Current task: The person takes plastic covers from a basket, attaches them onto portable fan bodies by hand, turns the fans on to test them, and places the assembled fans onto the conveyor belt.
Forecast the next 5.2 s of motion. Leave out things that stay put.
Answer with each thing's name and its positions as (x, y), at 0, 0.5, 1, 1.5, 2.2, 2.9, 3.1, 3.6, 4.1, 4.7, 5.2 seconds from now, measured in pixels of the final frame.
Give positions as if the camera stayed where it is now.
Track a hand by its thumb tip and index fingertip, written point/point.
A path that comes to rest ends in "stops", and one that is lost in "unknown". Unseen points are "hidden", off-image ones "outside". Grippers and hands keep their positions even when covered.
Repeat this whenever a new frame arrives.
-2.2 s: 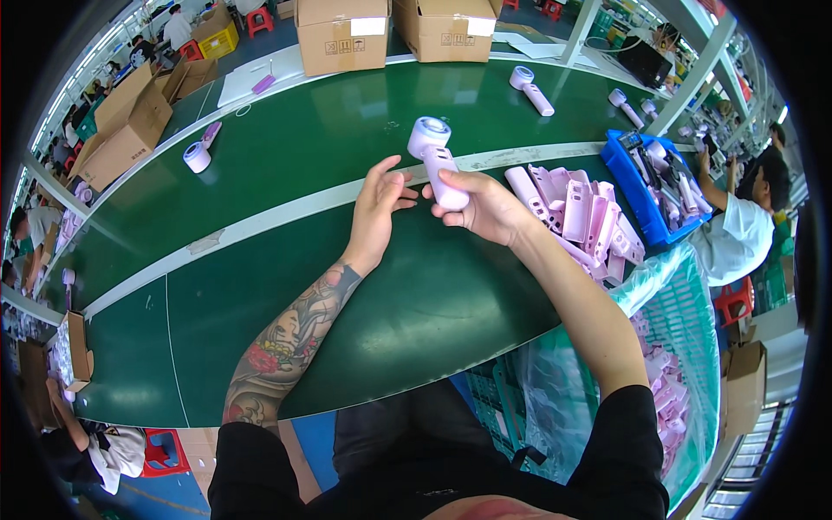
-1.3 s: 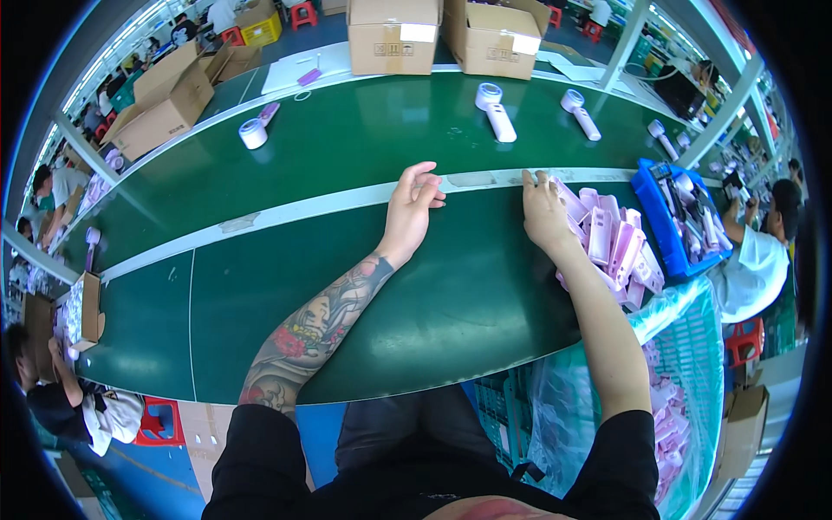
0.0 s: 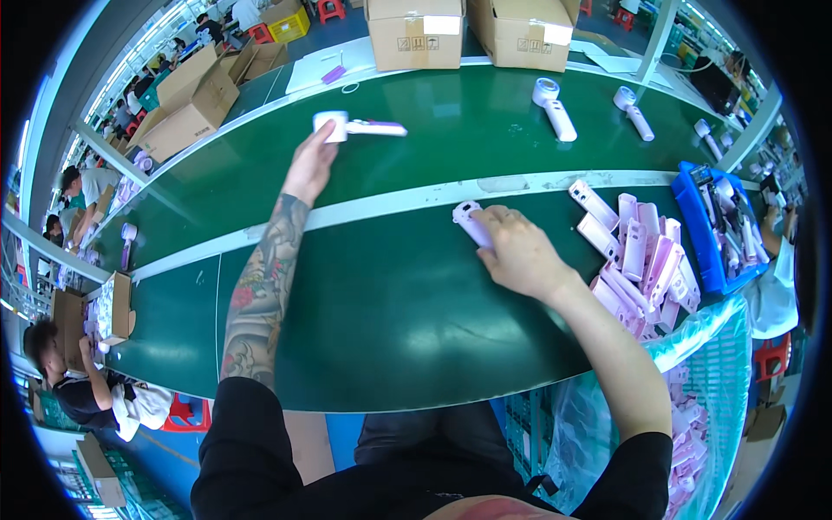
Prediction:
lilac portable fan: (354, 127) (423, 188) (426, 213) (438, 225) (440, 231) (441, 230) (480, 222) (403, 168) (405, 132) (438, 153) (524, 192)
pink plastic fan cover: (474, 225) (468, 220) (458, 244) (461, 233) (474, 231) (470, 222) (487, 233) (449, 209) (417, 151) (453, 180) (541, 227)
pink plastic fan cover: (593, 204) (593, 204) (593, 204) (593, 204) (593, 204) (593, 204) (593, 204) (593, 204) (578, 207) (519, 179) (504, 186)
left hand: (332, 123)/(335, 126) (382, 160)/(419, 156) (444, 193)/(443, 162) (480, 228)/(474, 192) (497, 250)/(482, 188) (471, 233)/(474, 205) (467, 227)/(471, 210) (376, 166)/(373, 163) (380, 140)/(362, 126) (387, 155)/(383, 128) (423, 170)/(432, 143)
right hand: (492, 253)/(476, 223) (481, 232)/(471, 193) (466, 234)/(464, 196) (469, 236)/(478, 211) (474, 222)/(464, 219) (475, 223)/(482, 195) (469, 234)/(478, 213) (518, 197)/(530, 163) (526, 194)/(535, 179) (483, 180)/(499, 147) (478, 193)/(483, 171)

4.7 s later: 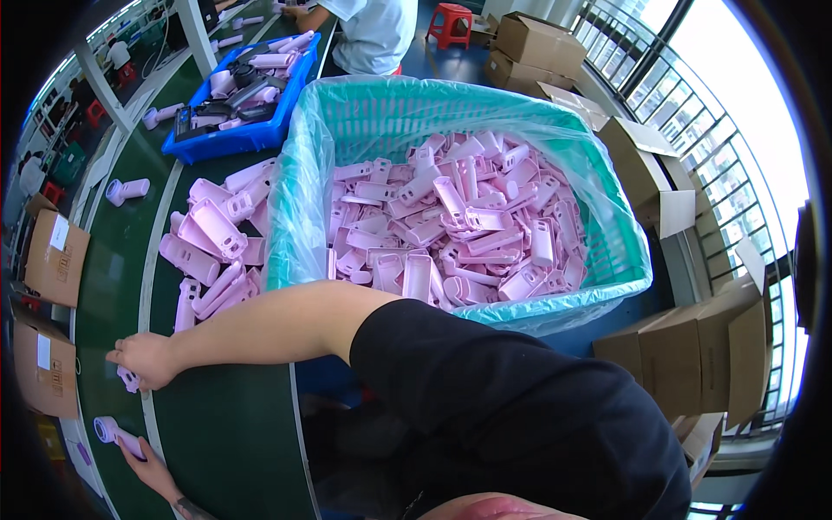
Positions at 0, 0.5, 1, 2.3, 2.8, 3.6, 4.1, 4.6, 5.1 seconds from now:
lilac portable fan: (117, 437) (116, 424) (96, 346) stops
pink plastic fan cover: (129, 443) (129, 430) (105, 350) stops
pink plastic fan cover: (129, 377) (136, 388) (156, 409) (152, 410) (151, 412) (151, 413) (150, 413) (154, 417) (148, 425)
left hand: (138, 442)/(118, 436) (142, 426)/(121, 412) (159, 417)/(142, 398) (150, 426)/(143, 416) (151, 428)/(143, 415) (151, 429)/(142, 417) (152, 429)/(143, 416) (154, 429)/(144, 416) (151, 418)/(138, 408)
right hand: (142, 386)/(118, 364) (153, 392)/(138, 380) (165, 407)/(157, 399) (164, 399)/(158, 396) (167, 401)/(161, 397) (172, 405)/(168, 400) (173, 405)/(169, 399) (174, 402)/(171, 400) (171, 398)/(148, 396)

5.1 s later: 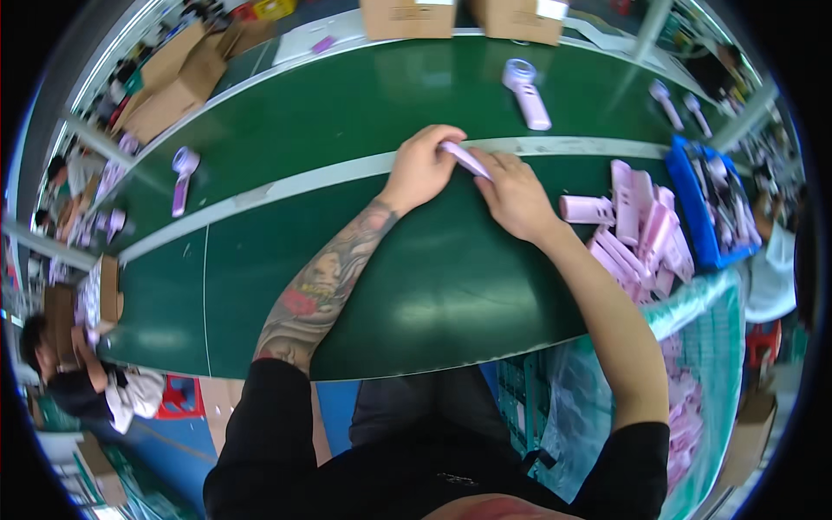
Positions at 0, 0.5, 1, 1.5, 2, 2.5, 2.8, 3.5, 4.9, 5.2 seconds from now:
lilac portable fan: (183, 179) (187, 178) (226, 150) (423, 121) (435, 132) (462, 137) (471, 141) (448, 143) (529, 85) (529, 85)
pink plastic fan cover: (465, 160) (479, 173) (489, 175) (486, 155) (473, 159) (474, 162) (478, 170) (469, 164) (533, 99) (533, 99)
pink plastic fan cover: (586, 209) (586, 209) (586, 209) (586, 209) (586, 209) (586, 209) (586, 209) (586, 209) (586, 209) (570, 207)
left hand: (449, 154)/(460, 139) (222, 160)/(205, 154) (241, 151)/(245, 152) (411, 127)/(428, 124) (425, 136)/(439, 125) (458, 155)/(464, 134) (465, 161)/(469, 139) (480, 181)/(472, 150) (493, 190)/(496, 168) (485, 189)/(493, 171)
right hand: (484, 183)/(477, 153) (489, 199)/(475, 166) (489, 195)/(471, 163) (496, 190)/(488, 153) (482, 187)/(477, 148) (469, 185)/(474, 146) (467, 182)/(472, 150) (476, 189)/(472, 161) (547, 169)/(545, 151) (576, 194)/(571, 184)

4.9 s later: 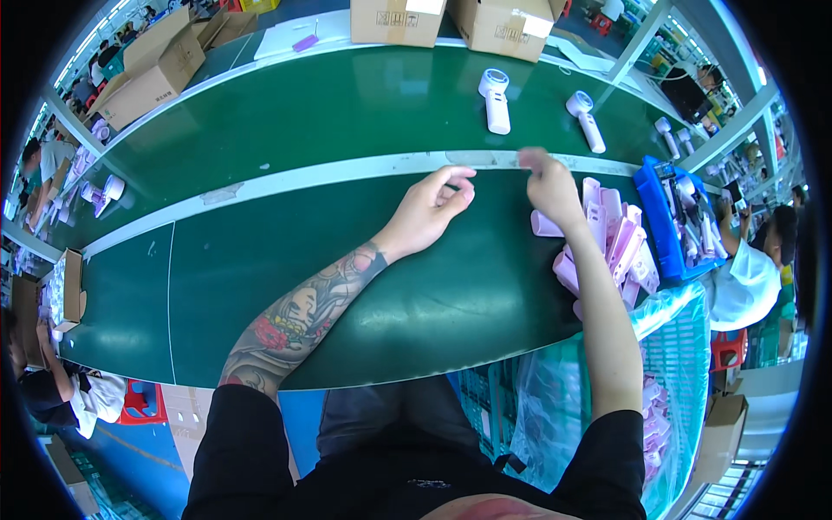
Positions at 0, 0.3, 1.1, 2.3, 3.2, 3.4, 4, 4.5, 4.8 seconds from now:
lilac portable fan: (110, 194) (110, 194) (110, 194) (110, 194) (110, 194) (110, 194) (126, 182) (138, 169) (167, 165)
pink plastic fan cover: (546, 224) (539, 218) (501, 172) (471, 185) (462, 191) (449, 192) (434, 202) (427, 198) (412, 213)
left hand: (467, 198)/(471, 176) (459, 197)/(467, 179) (457, 195)/(462, 175) (445, 182)/(443, 169) (446, 194)/(457, 172) (426, 176)/(428, 151) (169, 163)/(145, 172) (175, 150)/(149, 163) (209, 152)/(187, 150)
right hand: (519, 179)/(518, 162) (546, 205)/(542, 195) (493, 177)/(488, 156) (454, 198)/(450, 180) (466, 212)/(460, 171) (459, 211)/(453, 171) (466, 216)/(454, 184) (466, 217)/(451, 185) (452, 222)/(434, 192)

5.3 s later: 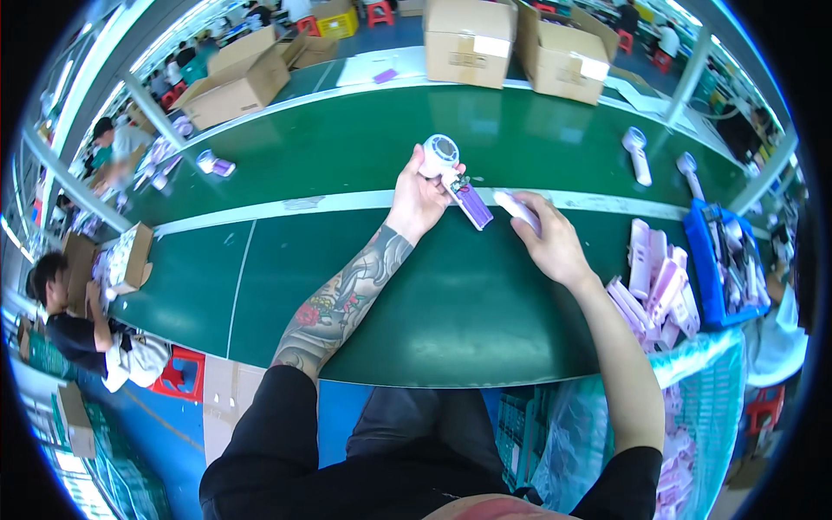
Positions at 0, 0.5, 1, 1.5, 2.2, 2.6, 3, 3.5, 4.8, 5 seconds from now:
lilac portable fan: (452, 178) (486, 187) (495, 189) (493, 195) (503, 187) (513, 182) (515, 206) hidden hidden (516, 183)
pink plastic fan cover: (517, 212) (497, 211) (507, 220) (505, 224) (513, 217) (520, 216) (524, 226) hidden hidden (519, 217)
left hand: (417, 148)/(445, 152) (453, 167)/(480, 168) (495, 210)/(495, 176) (509, 226)/(504, 197) (520, 222)/(513, 185) (503, 199)/(507, 171) (366, 146)/(466, 112) (314, 146)/(414, 89) (240, 147)/(340, 79) (239, 132)/(349, 61)
right hand: (521, 229)/(522, 200) (507, 235)/(507, 205) (502, 230)/(512, 212) (497, 236)/(509, 224) (502, 231)/(511, 217) (505, 221)/(514, 205) stops

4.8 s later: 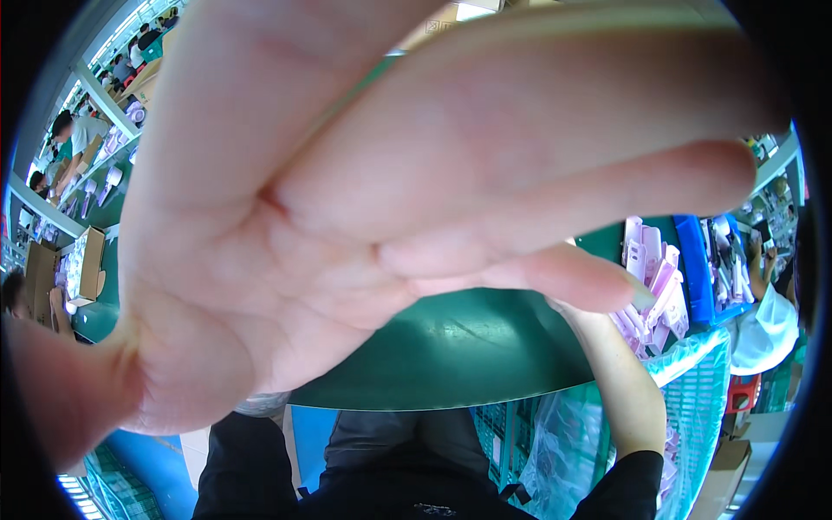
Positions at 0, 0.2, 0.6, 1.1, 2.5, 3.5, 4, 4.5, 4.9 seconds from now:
lilac portable fan: hidden (511, 180) (493, 165) (497, 164) (520, 187) (518, 184) (547, 116) stops
lilac portable fan: (265, 106) (265, 106) (265, 106) (265, 106) (265, 106) (265, 106) (265, 106) (299, 106) (312, 105)
pink plastic fan cover: hidden (507, 213) (493, 202) (496, 197) (533, 221) (516, 216) (549, 132) stops
left hand: (85, 191)/(248, 18) (72, 170)/outside (360, 115)/(382, 118) (409, 162)/(417, 164) (525, 258)/(518, 192) (511, 246)/(507, 199) (484, 222)/(489, 203) (308, 116)/(277, 109) (314, 100)/(301, 89)
right hand: (495, 232)/(507, 205) (494, 228)/(506, 203) (499, 218)/(510, 195) (508, 213)/(517, 192) (534, 192)/(506, 206) (519, 194)/(501, 205) (549, 185)/(547, 172) (607, 215)/(612, 211) (602, 211)/(604, 192)

